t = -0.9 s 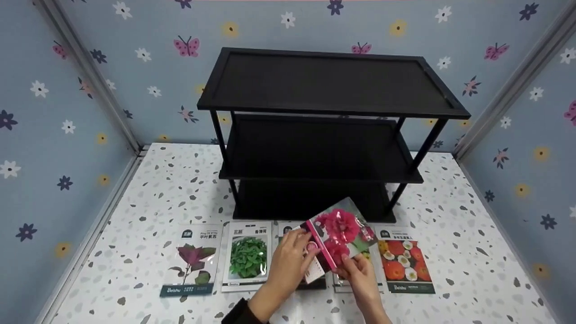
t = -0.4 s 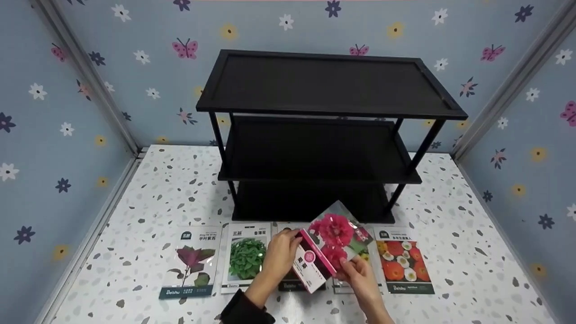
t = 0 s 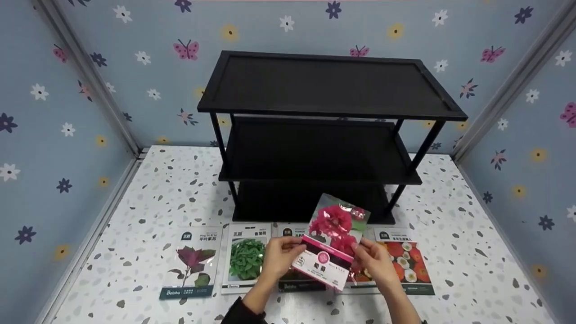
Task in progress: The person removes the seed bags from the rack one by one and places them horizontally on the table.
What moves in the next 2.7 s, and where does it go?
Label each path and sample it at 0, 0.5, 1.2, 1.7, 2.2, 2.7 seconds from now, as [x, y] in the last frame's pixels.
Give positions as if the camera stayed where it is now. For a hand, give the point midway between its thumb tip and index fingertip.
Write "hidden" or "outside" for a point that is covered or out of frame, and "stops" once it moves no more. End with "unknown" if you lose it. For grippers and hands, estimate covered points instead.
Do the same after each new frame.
pink hollyhock seed bag: [331, 241] [337, 240] [362, 247] [412, 253] [445, 254] [449, 258]
left hand: [299, 239] [309, 249] [289, 246] [261, 239] [249, 238] [249, 240]
right hand: [344, 238] [353, 242] [380, 244] [432, 251] [464, 254] [472, 260]

